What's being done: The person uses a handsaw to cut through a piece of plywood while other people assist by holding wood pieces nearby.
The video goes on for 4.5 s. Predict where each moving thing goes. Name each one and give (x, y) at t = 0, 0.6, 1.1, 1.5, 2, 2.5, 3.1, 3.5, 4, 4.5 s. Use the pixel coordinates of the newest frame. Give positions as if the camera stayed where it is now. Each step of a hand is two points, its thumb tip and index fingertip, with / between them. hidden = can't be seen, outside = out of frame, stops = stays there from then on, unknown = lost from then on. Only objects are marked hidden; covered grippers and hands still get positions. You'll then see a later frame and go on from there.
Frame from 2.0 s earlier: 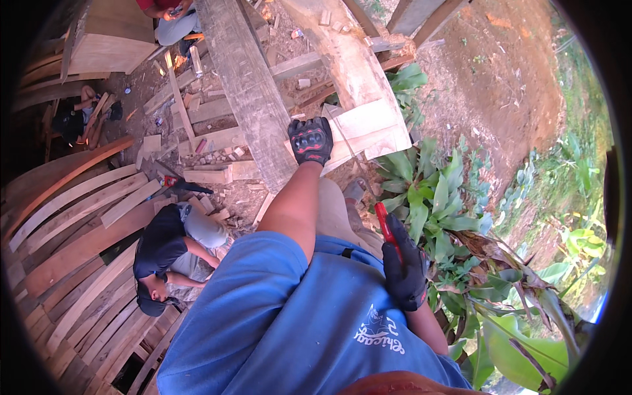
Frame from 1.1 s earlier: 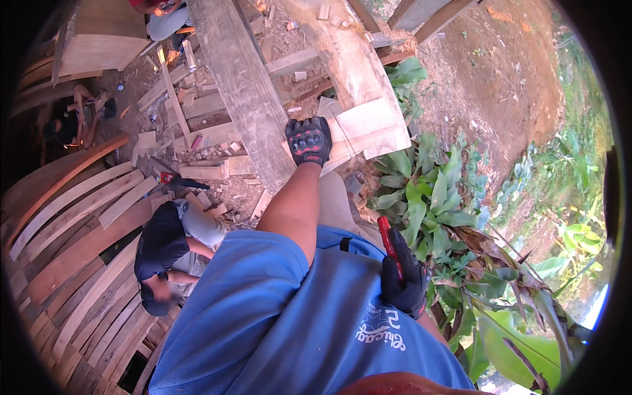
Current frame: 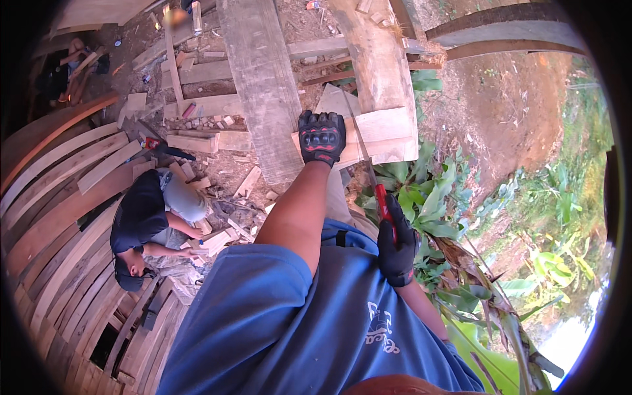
red-handled handsaw: (373, 176) (364, 145) (365, 142) (366, 144) (355, 117) (345, 93) (356, 104) (383, 182) (364, 141) (344, 93)
right hand: (384, 224)/(390, 197) (373, 185)/(378, 160) (379, 177)/(383, 152) (378, 178)/(381, 155) (371, 138)/(370, 122) (351, 100)/(354, 95) (368, 132)/(371, 113) (397, 224)/(402, 197) (372, 169)/(375, 148) (353, 112)/(355, 97)

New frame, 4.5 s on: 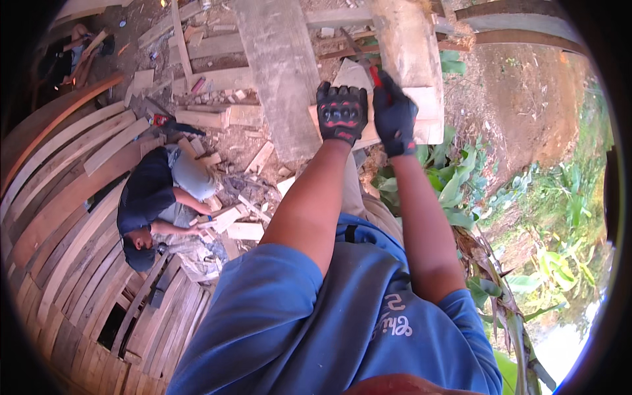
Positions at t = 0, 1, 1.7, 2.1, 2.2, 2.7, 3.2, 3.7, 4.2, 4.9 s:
red-handled handsaw: (369, 67) (403, 135) (415, 196) (398, 144) (396, 140) (379, 72) (378, 76) (367, 63) (378, 151) (414, 293)
short pale wooden board: (373, 118) (381, 117) (384, 115) (383, 117) (382, 118) (377, 121) (375, 118) (376, 121) (382, 182) (405, 200)
left hand: (363, 96)/(358, 99) (365, 91)/(357, 95) (363, 91)/(353, 94) (363, 92)/(353, 97) (363, 90)/(353, 96) (364, 103)/(356, 104) (365, 96)/(358, 99) (367, 99)/(355, 95) (360, 205)/(355, 169) (341, 203)/(377, 186)
right hand: (378, 87)/(380, 73) (422, 170)/(425, 144) (427, 246)/(434, 216) (407, 193)/(415, 162) (408, 177)/(414, 149) (383, 78)/(388, 73) (382, 97)/(384, 77) (370, 80)/(376, 62) (388, 207)/(403, 164) (370, 325)/(425, 298)

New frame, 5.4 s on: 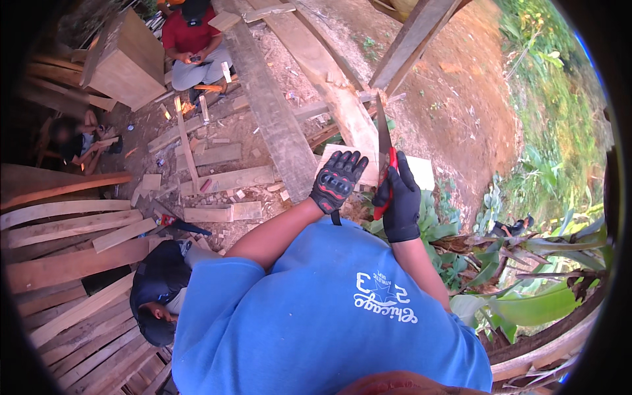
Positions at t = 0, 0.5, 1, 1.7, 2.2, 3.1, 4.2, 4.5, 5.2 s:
red-handled handsaw: (385, 148) (381, 143) (397, 131) (403, 201) (403, 199) (402, 197) (357, 185) (344, 172) (338, 177)
short pale wooden board: (373, 170) (369, 168) (318, 176) (315, 168) (300, 179) (302, 175) (254, 191) (252, 191) (239, 209)
left hand: (353, 177)/(364, 158) (352, 177)/(357, 164) (306, 188)/(297, 179) (299, 164)/(288, 173) (292, 176)/(276, 186) (286, 189)/(284, 191) (227, 205)/(233, 206) (224, 205)/(230, 204) (233, 210)/(233, 215)
right hand: (392, 171)/(398, 154) (384, 167)/(393, 149) (404, 172)/(413, 145) (408, 216)/(414, 205) (413, 217)/(417, 207) (412, 211)/(416, 201) (387, 194)/(383, 181) (369, 188)/(368, 174) (362, 194)/(362, 181)

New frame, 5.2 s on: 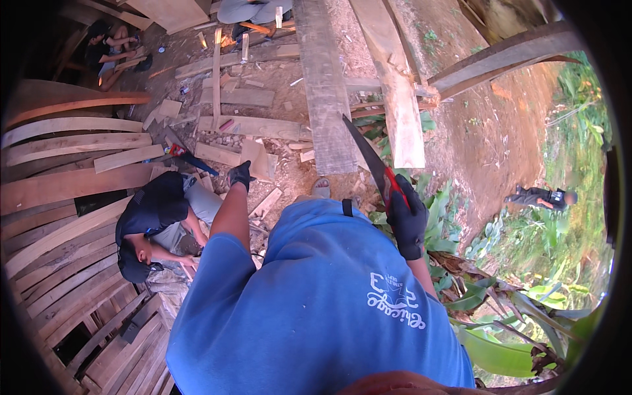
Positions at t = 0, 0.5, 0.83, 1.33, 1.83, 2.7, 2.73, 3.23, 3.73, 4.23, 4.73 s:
red-handled handsaw: (378, 168) (387, 159) (376, 136) (375, 146) (381, 171) (396, 217) (396, 217) (398, 213) (399, 205) (402, 198) (403, 197)
short pale wooden board: (258, 160) (284, 179) (282, 176) (274, 183) (284, 177) (284, 174) (285, 174) (288, 180) (285, 183) (292, 181) (293, 180)
left hand: (251, 159)/(249, 164) (277, 178)/(270, 184) (276, 179)/(266, 184) (269, 187)/(262, 193) (278, 180)/(267, 183) (280, 178)/(268, 179) (280, 178)/(268, 179) (282, 185)/(270, 186) (282, 190)/(276, 194) (287, 190)/(280, 194) (287, 186)/(281, 193)
right hand: (396, 195)/(400, 180) (401, 183)/(405, 166) (393, 157)/(397, 141) (390, 167)/(393, 153) (393, 196)/(395, 179) (412, 245)/(413, 228) (412, 244)/(413, 228) (417, 234)/(418, 218) (427, 223)/(423, 210) (431, 207)/(425, 195) (430, 210)/(425, 198)

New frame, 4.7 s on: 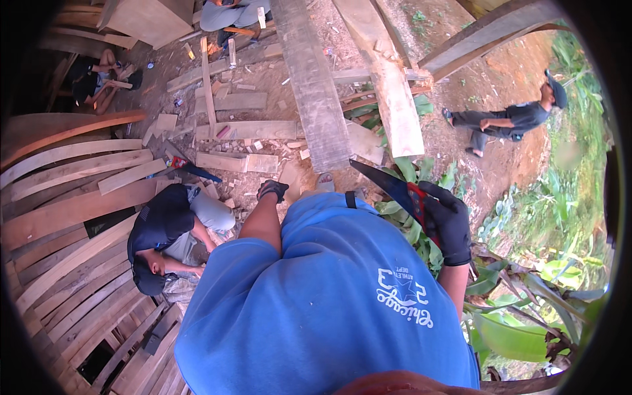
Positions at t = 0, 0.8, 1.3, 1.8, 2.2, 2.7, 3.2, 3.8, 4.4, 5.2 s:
red-handled handsaw: (398, 190) (399, 191) (400, 189) (400, 186) (399, 187) (397, 186) (399, 185) (400, 185) (401, 188) (387, 197)
short pale wooden board: (291, 180) (289, 177) (289, 178) (287, 176) (285, 178) (281, 161) (278, 153) (287, 182) stops
left hand: (286, 187)/(281, 194) (284, 185)/(278, 193) (283, 188)/(276, 193) (281, 188)/(276, 194) (280, 187)/(277, 194) (272, 174)/(268, 165) (262, 145)/(263, 154) (260, 182)/(256, 182) (265, 187)/(262, 187) (267, 211)/(265, 209)
right hand: (428, 200)/(422, 188) (432, 200)/(425, 189) (433, 197)/(427, 185) (435, 188)/(427, 177) (434, 187)/(426, 176) (434, 186)/(427, 175) (436, 186)/(429, 175) (437, 186)/(430, 175) (438, 187)/(430, 176) (420, 202)/(409, 188)

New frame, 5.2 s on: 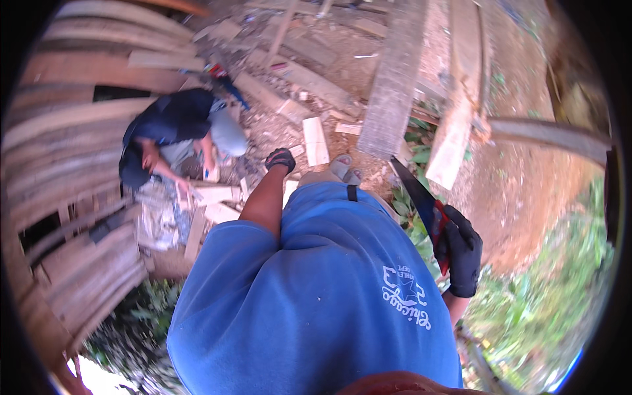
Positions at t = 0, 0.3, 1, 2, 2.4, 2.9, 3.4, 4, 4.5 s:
red-handled handsaw: (425, 205) (429, 203) (376, 120) (364, 110) (371, 110) (372, 112) (375, 117) (377, 113) (374, 111)
left hand: (286, 159)/(284, 156) (259, 190)/(255, 189) (282, 235)/(281, 234) (276, 248)/(273, 247) (242, 207)/(239, 206) (244, 178)/(240, 174) (235, 183)/(230, 179) (246, 200)/(239, 199) (253, 182)/(249, 184)
right hand: (451, 225)/(446, 208) (465, 213)/(455, 202) (397, 135)/(391, 118) (380, 152)/(375, 130) (382, 148)/(386, 129) (371, 128)/(383, 121) (371, 129)/(383, 121) (375, 127)/(387, 118) (371, 125)/(384, 116)

